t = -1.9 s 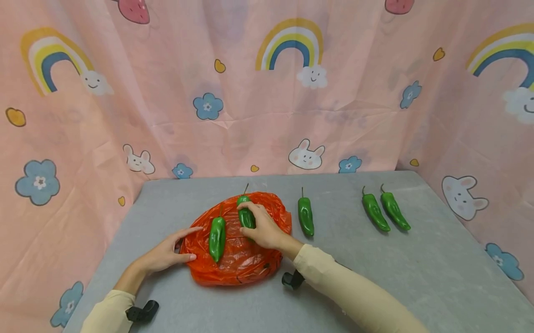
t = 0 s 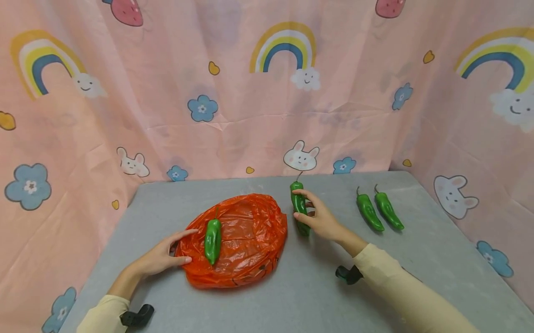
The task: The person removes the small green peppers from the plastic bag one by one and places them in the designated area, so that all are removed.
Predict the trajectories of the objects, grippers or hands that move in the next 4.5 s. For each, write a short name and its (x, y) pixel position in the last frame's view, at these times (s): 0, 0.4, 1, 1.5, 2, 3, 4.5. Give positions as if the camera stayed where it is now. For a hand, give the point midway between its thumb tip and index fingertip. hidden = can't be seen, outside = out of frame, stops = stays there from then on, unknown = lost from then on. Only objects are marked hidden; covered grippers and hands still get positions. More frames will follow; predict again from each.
small green pepper: (300, 205) (311, 204) (318, 213) stops
right hand: (301, 203) (312, 202) (319, 208) (319, 212) (318, 211) (324, 203) (248, 235)

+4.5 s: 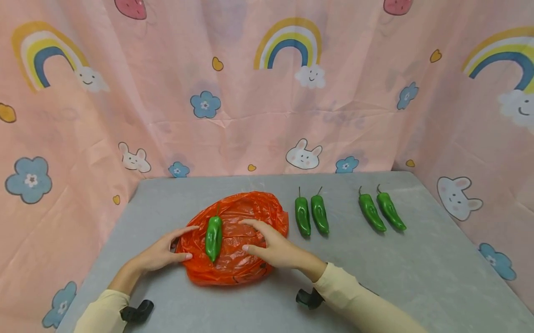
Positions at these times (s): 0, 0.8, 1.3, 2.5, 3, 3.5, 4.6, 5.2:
small green pepper: (214, 238) (214, 238) (214, 238) (208, 239) (208, 239) (215, 233) (244, 224) (264, 219)
right hand: (249, 234) (217, 254) (214, 258) (211, 245) (211, 247) (216, 240) (249, 221) (269, 214)

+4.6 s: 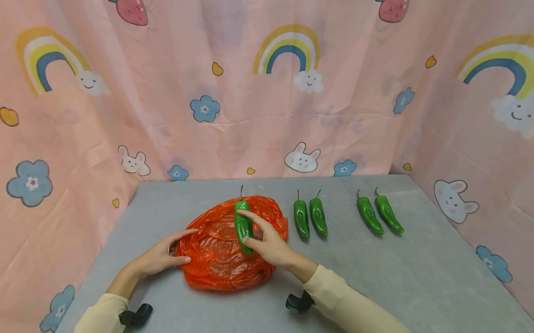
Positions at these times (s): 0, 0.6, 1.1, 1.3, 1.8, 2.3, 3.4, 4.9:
small green pepper: (244, 227) (263, 222) (282, 219) (290, 218) (306, 216) (319, 212) (333, 217) (339, 218)
right hand: (248, 224) (268, 217) (288, 214) (296, 214) (316, 209) (329, 206) (345, 212) (344, 211)

